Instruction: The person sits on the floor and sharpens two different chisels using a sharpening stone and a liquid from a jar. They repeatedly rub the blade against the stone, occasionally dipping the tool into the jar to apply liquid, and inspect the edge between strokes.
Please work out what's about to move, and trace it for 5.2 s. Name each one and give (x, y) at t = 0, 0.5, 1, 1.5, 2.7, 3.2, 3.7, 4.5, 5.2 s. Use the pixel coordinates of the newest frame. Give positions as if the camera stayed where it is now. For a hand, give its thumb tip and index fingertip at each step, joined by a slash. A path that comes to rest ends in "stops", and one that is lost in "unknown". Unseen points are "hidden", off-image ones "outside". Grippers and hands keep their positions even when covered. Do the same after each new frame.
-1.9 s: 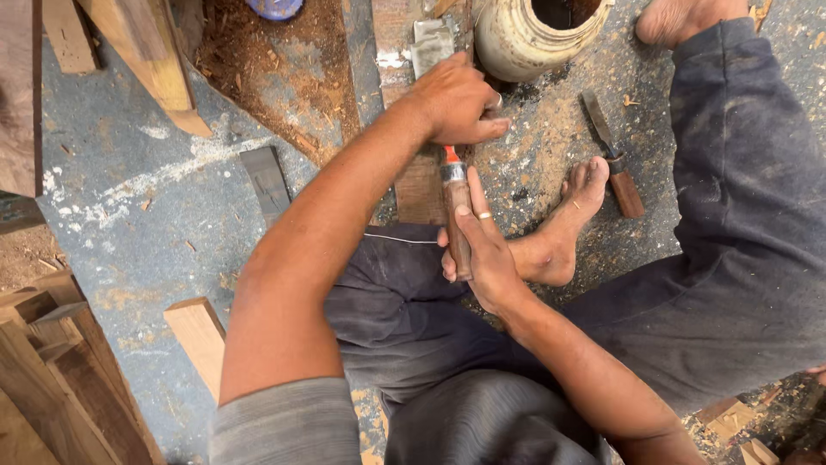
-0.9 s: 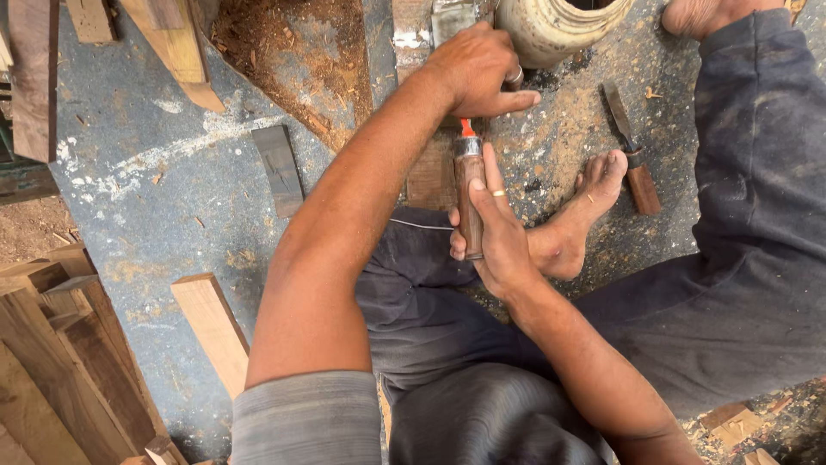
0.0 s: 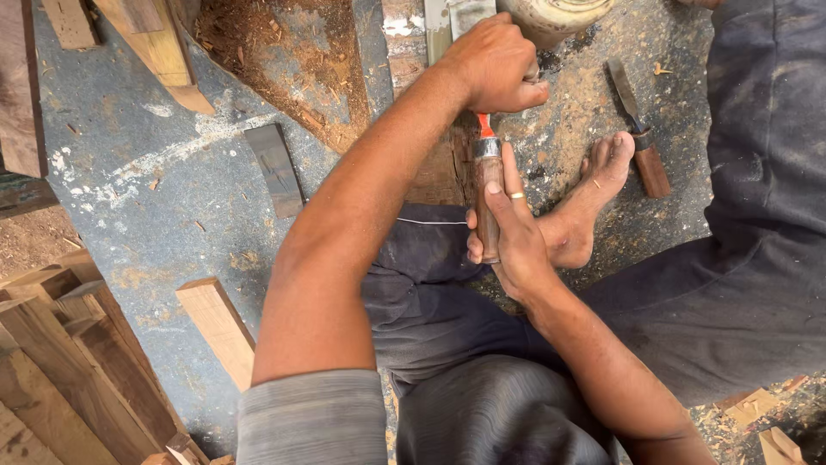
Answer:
wide chisel with orange blade and wooden handle: (484, 127) (481, 120) (467, 119) (441, 128) (470, 206) (488, 198) (489, 198) (455, 201) (475, 122)
left hand: (547, 89)/(510, 79) (540, 84)/(502, 79) (533, 79)/(494, 71) (514, 107)/(505, 78) (527, 168)/(487, 158) (543, 145)/(501, 149) (541, 153)/(499, 152) (505, 173)/(482, 166) (533, 85)/(504, 72)
right hand: (494, 191)/(509, 152) (492, 182)/(510, 142) (478, 181)/(496, 143) (459, 197)/(474, 157) (477, 249)/(491, 209) (489, 232)/(506, 190) (495, 252)/(510, 209) (465, 256)/(482, 215) (482, 188)/(502, 150)

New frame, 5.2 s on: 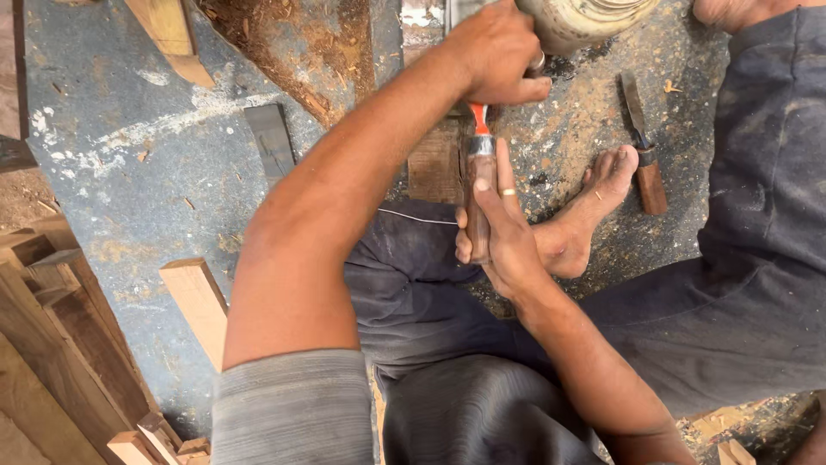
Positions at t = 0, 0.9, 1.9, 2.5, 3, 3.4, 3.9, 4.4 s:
wide chisel with orange blade and wooden handle: (480, 123) (482, 257) (618, 241) (551, 168) (555, 104) (563, 73) (561, 69) (557, 86)
left hand: (540, 90)/(511, 74) (548, 218)/(533, 199) (498, 86)/(477, 45) (589, 127)/(581, 98) (592, 57)/(546, 61) (607, 28)/(564, 27) (609, 16)/(562, 13) (613, 40)/(565, 26)
right hand: (484, 190)/(505, 153) (482, 335)/(502, 277) (613, 311)/(596, 282) (576, 196)/(578, 164) (583, 131)/(579, 94) (596, 108)/(593, 67) (595, 100)/(588, 50) (589, 111)/(580, 70)

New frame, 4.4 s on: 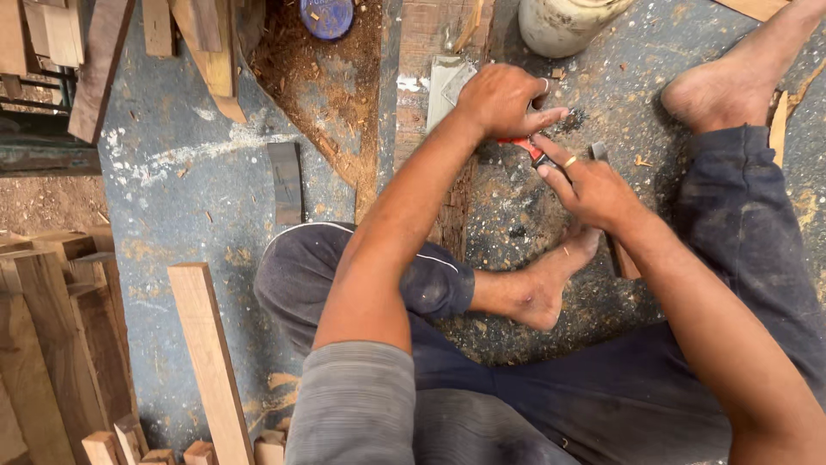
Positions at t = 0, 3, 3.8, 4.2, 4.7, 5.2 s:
wide chisel with orange blade and wooden handle: (523, 143) (516, 139) (511, 138) (509, 266) (437, 247) (415, 257)
right hand: (547, 168)/(544, 133) (538, 170)/(536, 135) (527, 173)/(527, 146) (521, 283)/(528, 249) (432, 314)/(436, 302) (404, 310)/(423, 280)

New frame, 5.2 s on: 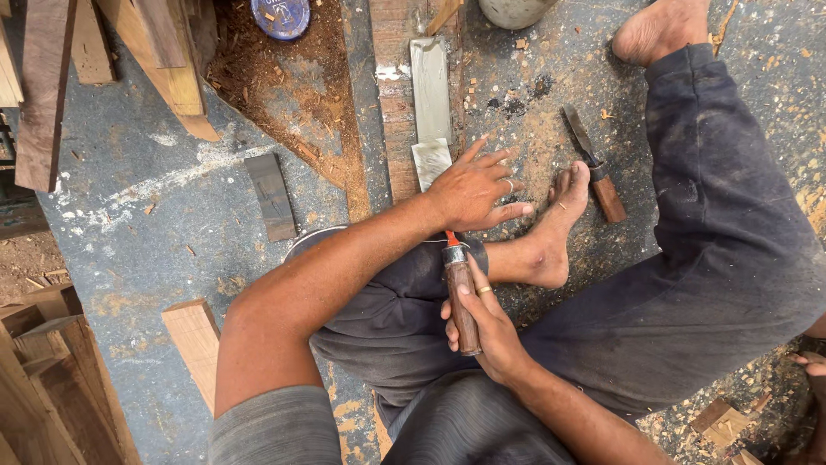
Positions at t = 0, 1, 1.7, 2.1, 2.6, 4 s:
wide chisel with orange blade and wooden handle: (452, 240) (464, 150) (451, 208) (442, 256) (463, 232) (533, 208)
left hand: (524, 215)/(514, 190) (554, 133)/(511, 123) (532, 187)/(499, 163) (520, 225)/(489, 207) (545, 211)/(515, 189) (560, 183)/(522, 192)
right hand: (463, 289)/(464, 261) (479, 209)/(488, 178) (464, 253)/(475, 216) outside/(688, 6) outside (567, 235)/(567, 207)

